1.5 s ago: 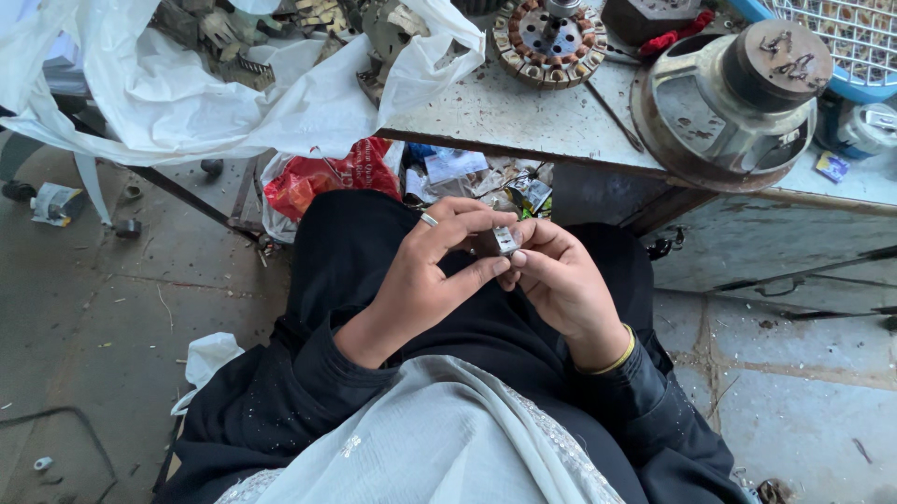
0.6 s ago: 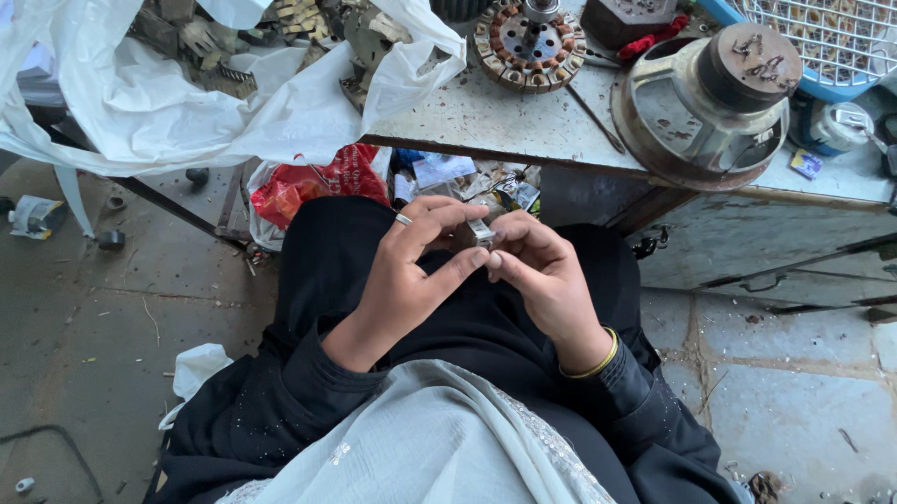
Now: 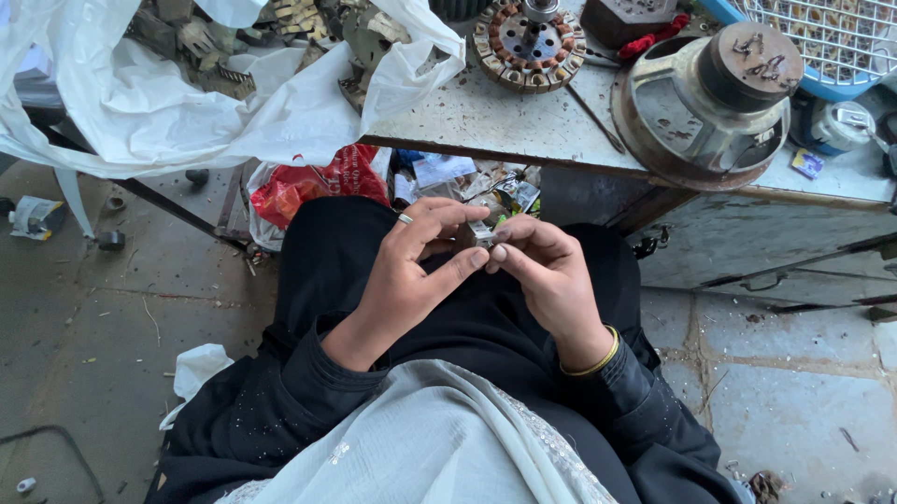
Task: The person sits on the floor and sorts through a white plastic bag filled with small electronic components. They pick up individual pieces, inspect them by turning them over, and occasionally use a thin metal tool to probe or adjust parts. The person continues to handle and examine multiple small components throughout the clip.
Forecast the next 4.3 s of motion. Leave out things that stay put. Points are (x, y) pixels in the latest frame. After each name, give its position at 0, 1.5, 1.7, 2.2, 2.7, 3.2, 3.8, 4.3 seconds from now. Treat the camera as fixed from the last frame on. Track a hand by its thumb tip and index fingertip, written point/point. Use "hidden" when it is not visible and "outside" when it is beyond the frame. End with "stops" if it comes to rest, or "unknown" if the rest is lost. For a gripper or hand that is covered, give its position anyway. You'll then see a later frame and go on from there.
small gray metal block component: (476, 235) (489, 247) (487, 243) (483, 246) (484, 251) (467, 228) (464, 221) (431, 189)
left hand: (483, 256)/(481, 214) (487, 261)/(495, 228) (491, 262)/(491, 225) (491, 265)/(488, 224) (495, 265)/(491, 232) (467, 240)/(468, 208) (438, 208)/(471, 182) (400, 172)/(440, 147)
right hand: (500, 251)/(495, 242) (507, 250)/(506, 247) (507, 251)/(508, 248) (507, 253)/(511, 249) (509, 252)/(526, 255) (633, 181)/(645, 182) (617, 105)/(629, 71) (455, 213)/(467, 140)

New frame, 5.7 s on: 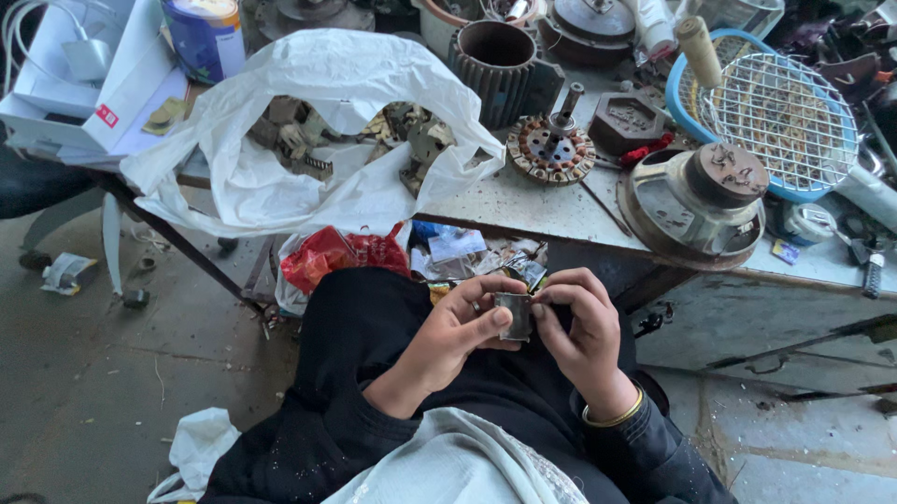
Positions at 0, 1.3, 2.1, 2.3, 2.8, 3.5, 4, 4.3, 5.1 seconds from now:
small gray metal block component: (513, 316) (514, 323) (506, 303) (508, 304) (508, 308) (506, 314) (505, 315) (508, 319) (496, 301)
left hand: (505, 313)/(521, 288) (501, 324)/(522, 296) (511, 327)/(510, 285) (514, 328)/(512, 286) (519, 332)/(520, 286) (514, 334)/(521, 292) (512, 335)/(516, 297) (510, 341)/(518, 305) (495, 314)/(504, 289)
right hand: (540, 305)/(544, 296) (535, 309)/(544, 305) (531, 300)/(525, 293) (529, 299)/(525, 295) (527, 300)/(527, 296) (528, 305)/(520, 299) (523, 308)/(517, 304) (522, 317)/(520, 316) (508, 302)/(511, 299)

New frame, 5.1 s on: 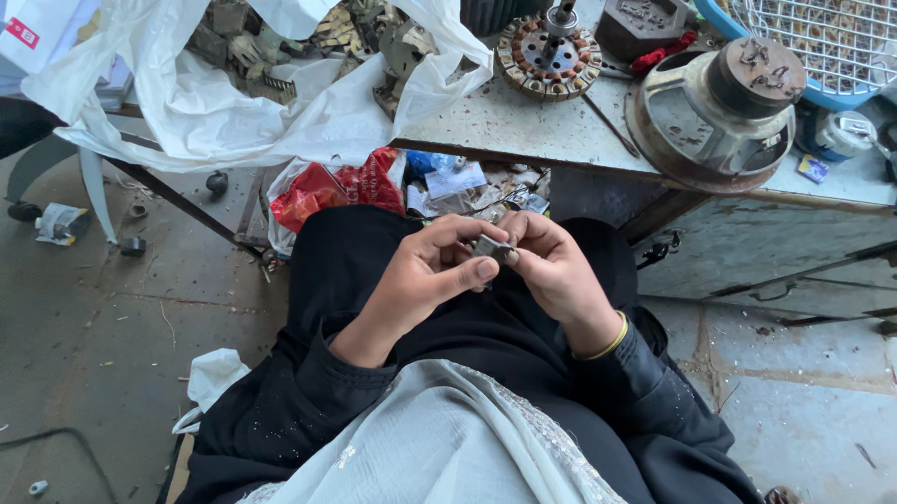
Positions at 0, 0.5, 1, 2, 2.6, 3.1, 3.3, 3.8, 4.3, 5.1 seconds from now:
small gray metal block component: (492, 252) (488, 253) (490, 248) (494, 253) (489, 248) (486, 250) (485, 247) (491, 252) (496, 275) (492, 279)
left hand: (490, 267)/(501, 238) (484, 251)/(496, 230) (486, 259)/(495, 230) (497, 279)/(502, 235) (493, 275)/(496, 232) (487, 266)/(494, 229) (486, 263)/(492, 227) (491, 274)/(499, 235) (502, 306)/(515, 265) (495, 308)/(513, 277)

